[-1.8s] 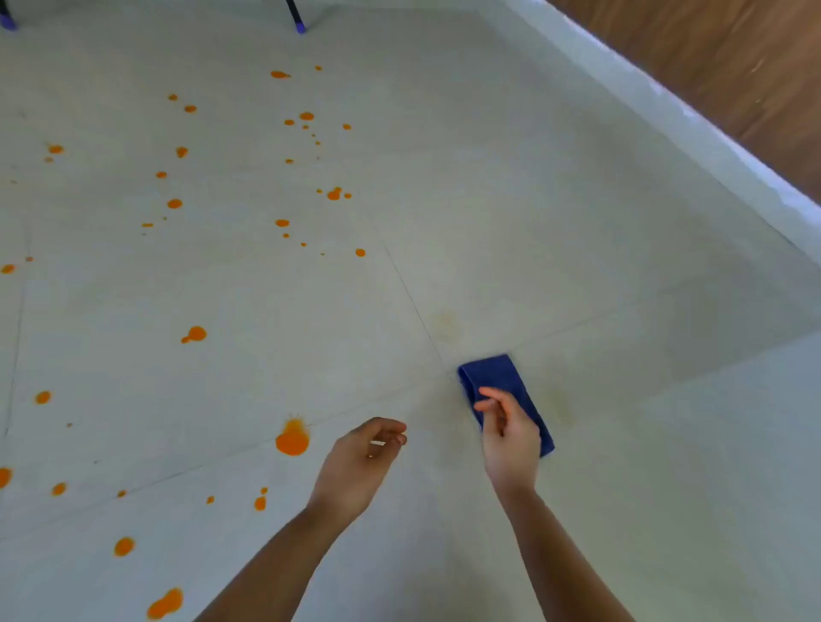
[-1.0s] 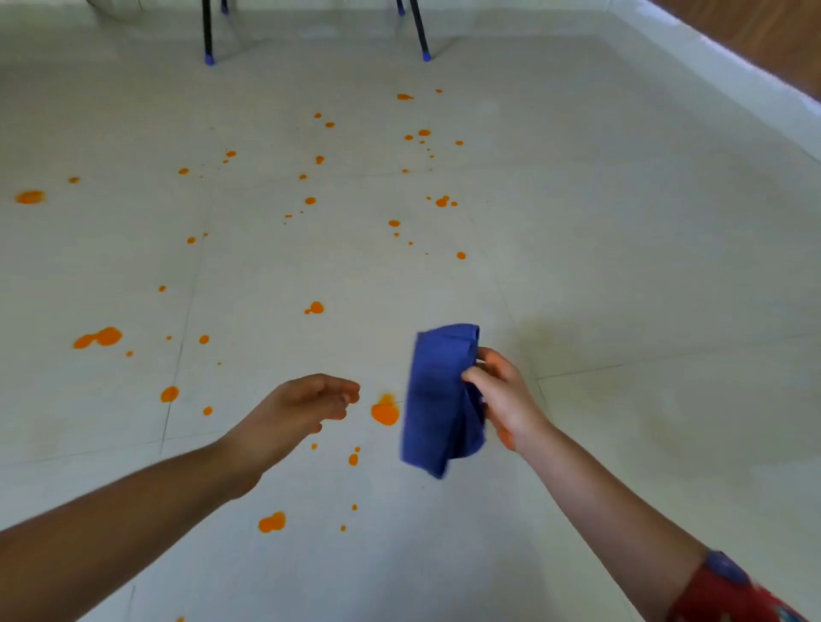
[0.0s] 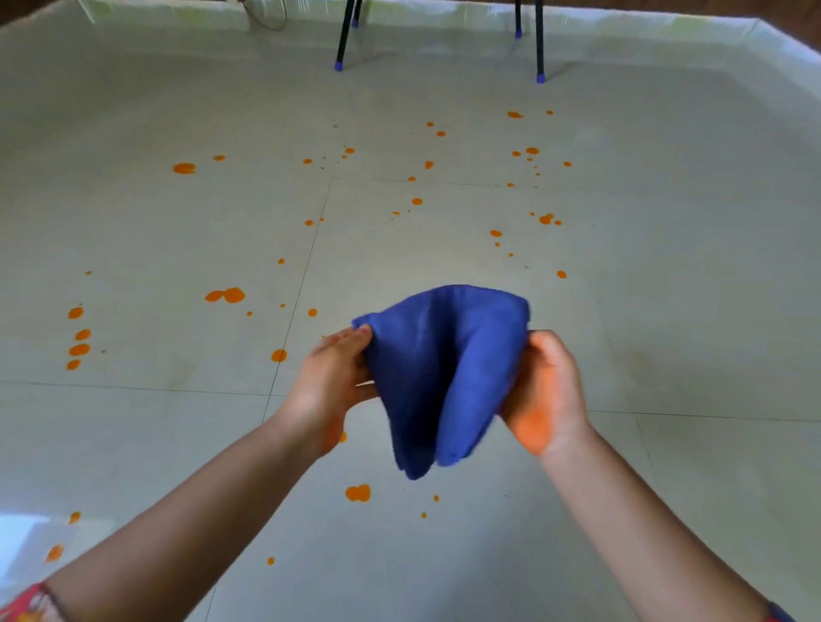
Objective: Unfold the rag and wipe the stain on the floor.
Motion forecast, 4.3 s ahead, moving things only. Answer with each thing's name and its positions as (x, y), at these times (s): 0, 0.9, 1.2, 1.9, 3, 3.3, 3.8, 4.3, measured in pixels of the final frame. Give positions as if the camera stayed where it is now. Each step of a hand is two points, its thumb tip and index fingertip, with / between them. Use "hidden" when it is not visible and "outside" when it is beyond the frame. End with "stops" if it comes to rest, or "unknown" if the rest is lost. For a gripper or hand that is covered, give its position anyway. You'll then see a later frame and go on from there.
blue rag: (444, 369) (476, 466) (301, 459) (269, 580) outside (137, 585) (42, 611) (9, 538)
left hand: (369, 328)/(390, 332) (281, 499)/(300, 499) (115, 592)/(141, 582) outside outside outside outside outside
right hand: (506, 331)/(491, 339) (477, 462)/(470, 461) (320, 506)/(287, 472) outside/(210, 574) outside (98, 609)/(82, 569) outside outside

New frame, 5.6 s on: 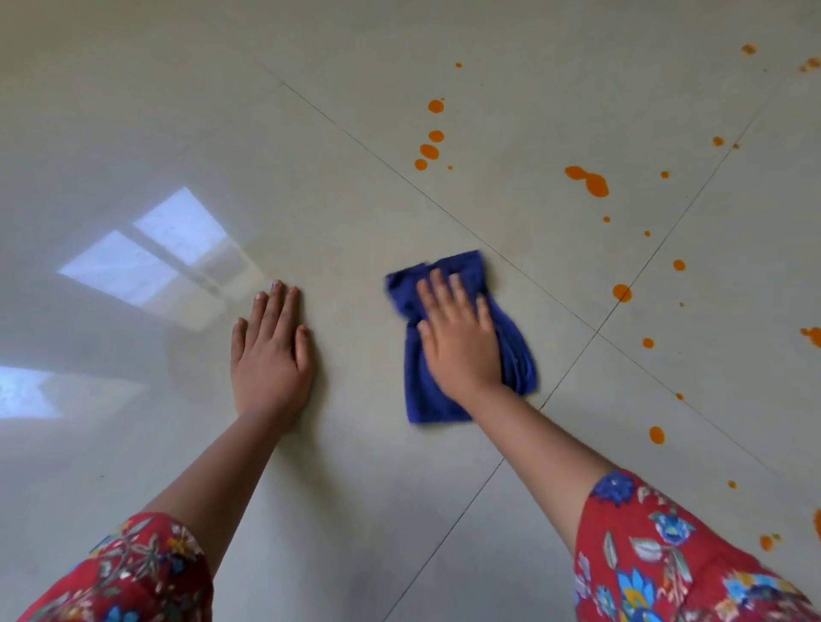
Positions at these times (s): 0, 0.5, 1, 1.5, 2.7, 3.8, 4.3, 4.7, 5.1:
blue rag: (459, 341) (497, 352) (481, 330) (500, 369) (661, 609) (691, 438) (677, 385) (725, 340) (694, 375)
left hand: (298, 328)/(288, 287) (407, 336)/(391, 286) (410, 343)/(394, 291) (409, 342)/(394, 292) (541, 416)/(535, 365) stops
right hand: (424, 321)/(427, 285) (465, 337)/(460, 299) (451, 323)/(436, 288) (470, 364)/(451, 328) (614, 601)/(593, 547) (656, 414)/(659, 374) (643, 366)/(643, 330) (695, 310)/(707, 284) (653, 364)/(644, 327)

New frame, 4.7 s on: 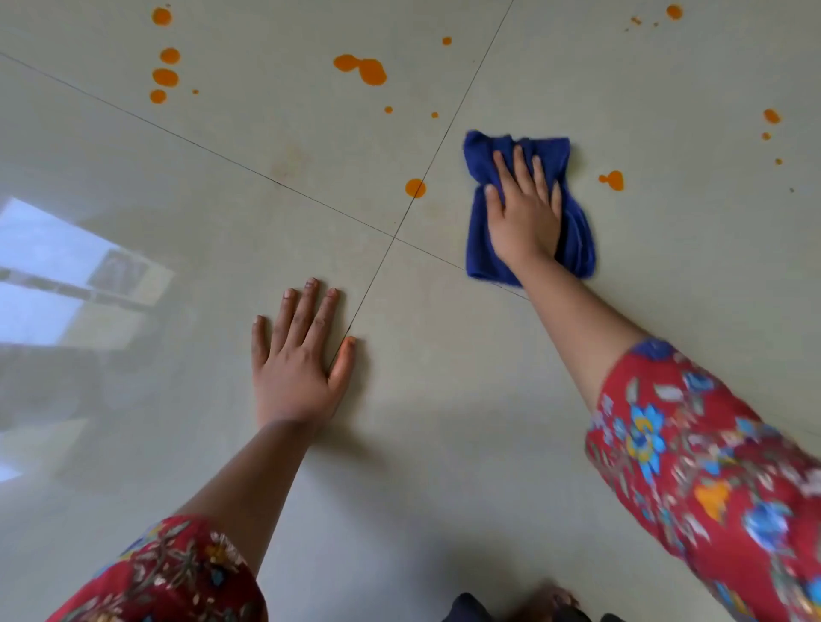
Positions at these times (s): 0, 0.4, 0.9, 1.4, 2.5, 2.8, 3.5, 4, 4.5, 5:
blue rag: (527, 209) (495, 254) (459, 246) (501, 298) (576, 491) (734, 482) (638, 350) (617, 352) (596, 345) (582, 307)
left hand: (346, 339)/(328, 290) (345, 339)/(327, 290) (346, 339)/(329, 289) (346, 341)/(329, 291) (494, 384)/(491, 327) (494, 383)/(491, 326) (493, 383)/(492, 326) (495, 382)/(491, 324) (491, 381)/(502, 319) (497, 318)/(524, 275)
right hand: (491, 186)/(502, 155) (453, 255)/(445, 219) (419, 247)/(405, 213) (459, 293)/(453, 255) (533, 489)/(526, 442) (715, 444)/(739, 421) (609, 326)/(622, 290) (588, 329)/(593, 293) (565, 326)/(565, 288) (552, 293)/(542, 260)

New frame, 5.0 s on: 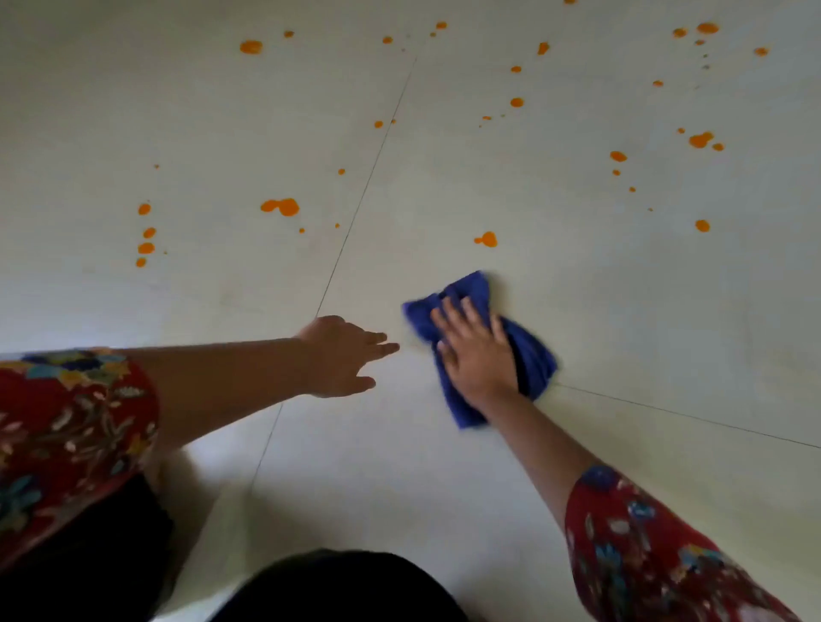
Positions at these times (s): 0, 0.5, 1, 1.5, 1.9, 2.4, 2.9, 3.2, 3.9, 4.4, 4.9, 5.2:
blue rag: (477, 349) (414, 309) (321, 280) (232, 286) (225, 281) (191, 265) (170, 249) (188, 196) (164, 227) (179, 210) (150, 223) (174, 190)
left hand: (382, 374)/(406, 334) (292, 322)/(302, 282) (212, 271)/(235, 249) (128, 293)/(127, 261) (98, 269)/(88, 244) stops
right hand: (444, 343)/(439, 316) (381, 302)/(375, 271) (298, 277)/(304, 249) (211, 296)/(197, 274) (213, 299)/(183, 285) (168, 278)/(156, 256) (146, 257)/(139, 239) (158, 198)/(165, 178) (133, 231)/(136, 213) (155, 218)/(147, 206) (128, 235)/(110, 225) (145, 196)/(143, 183)

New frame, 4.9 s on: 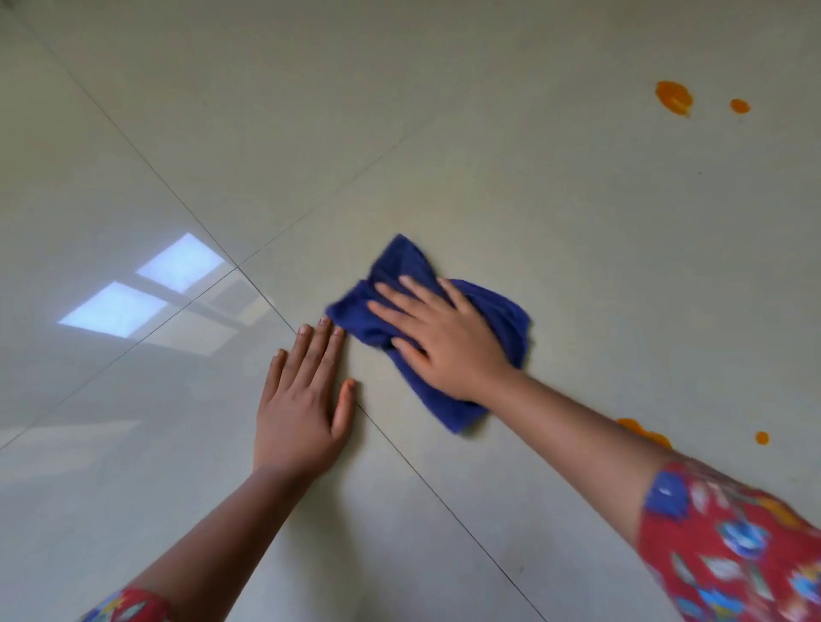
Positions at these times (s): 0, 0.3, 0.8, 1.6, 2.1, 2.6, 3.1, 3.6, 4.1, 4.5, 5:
blue rag: (434, 333) (489, 299) (460, 465) (701, 519) (677, 474) (705, 503) (743, 511) (754, 536) outside outside outside
left hand: (348, 380)/(337, 327) (347, 380)/(338, 327) (348, 378)/(351, 325) (487, 434)/(498, 381) (490, 434)/(503, 382) (586, 476)/(601, 401) (712, 597)/(664, 442) (746, 603)/(682, 441) (769, 583)/(750, 432) (777, 586)/(757, 434) (777, 589)/(756, 434)
right hand: (399, 338)/(377, 300) (450, 292)/(444, 253) (408, 472)/(403, 413) (668, 485)/(679, 438) (634, 447)/(640, 399) (651, 486)/(655, 428) (701, 496)/(699, 439) (714, 519)/(708, 464) outside (796, 476)/(788, 425) outside

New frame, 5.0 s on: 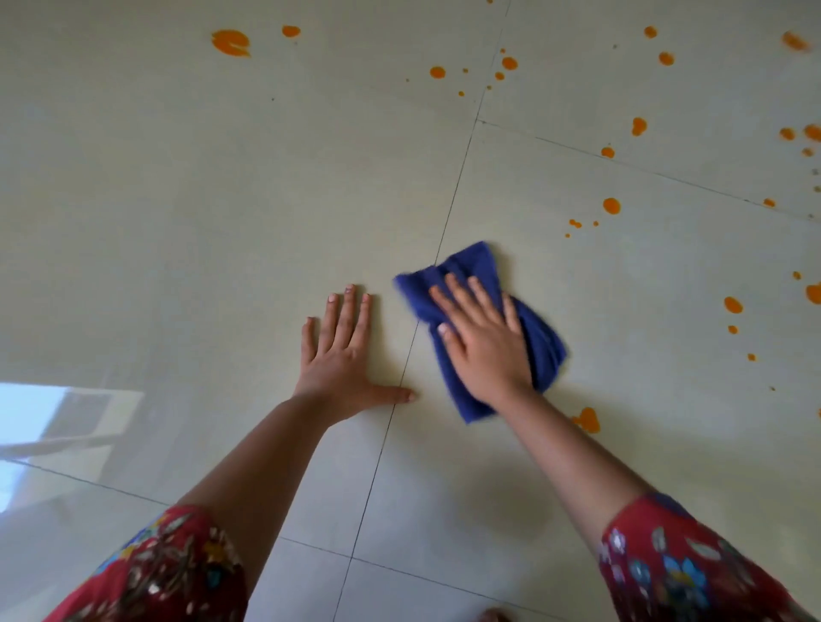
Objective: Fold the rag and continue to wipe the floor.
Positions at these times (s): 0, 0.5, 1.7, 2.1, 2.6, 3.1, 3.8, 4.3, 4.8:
blue rag: (480, 332) (425, 397) (385, 395) (473, 405) (422, 390) (533, 416) (607, 451) (622, 411) (588, 392)
left hand: (418, 393)/(362, 289) (347, 353)/(357, 329) (287, 380)/(289, 357) (421, 378)/(410, 378) (359, 300)/(358, 318) (490, 354)/(483, 294) (496, 424)/(518, 380) (444, 413)/(493, 356) (418, 386)/(456, 335)
right hand: (446, 326)/(442, 289) (387, 381)/(377, 353) (475, 331)/(475, 337) (518, 332)/(507, 357) (483, 392)/(500, 370) (673, 394)/(658, 367) (645, 439)/(638, 407) (588, 393)/(592, 367) (552, 369)/(570, 333)

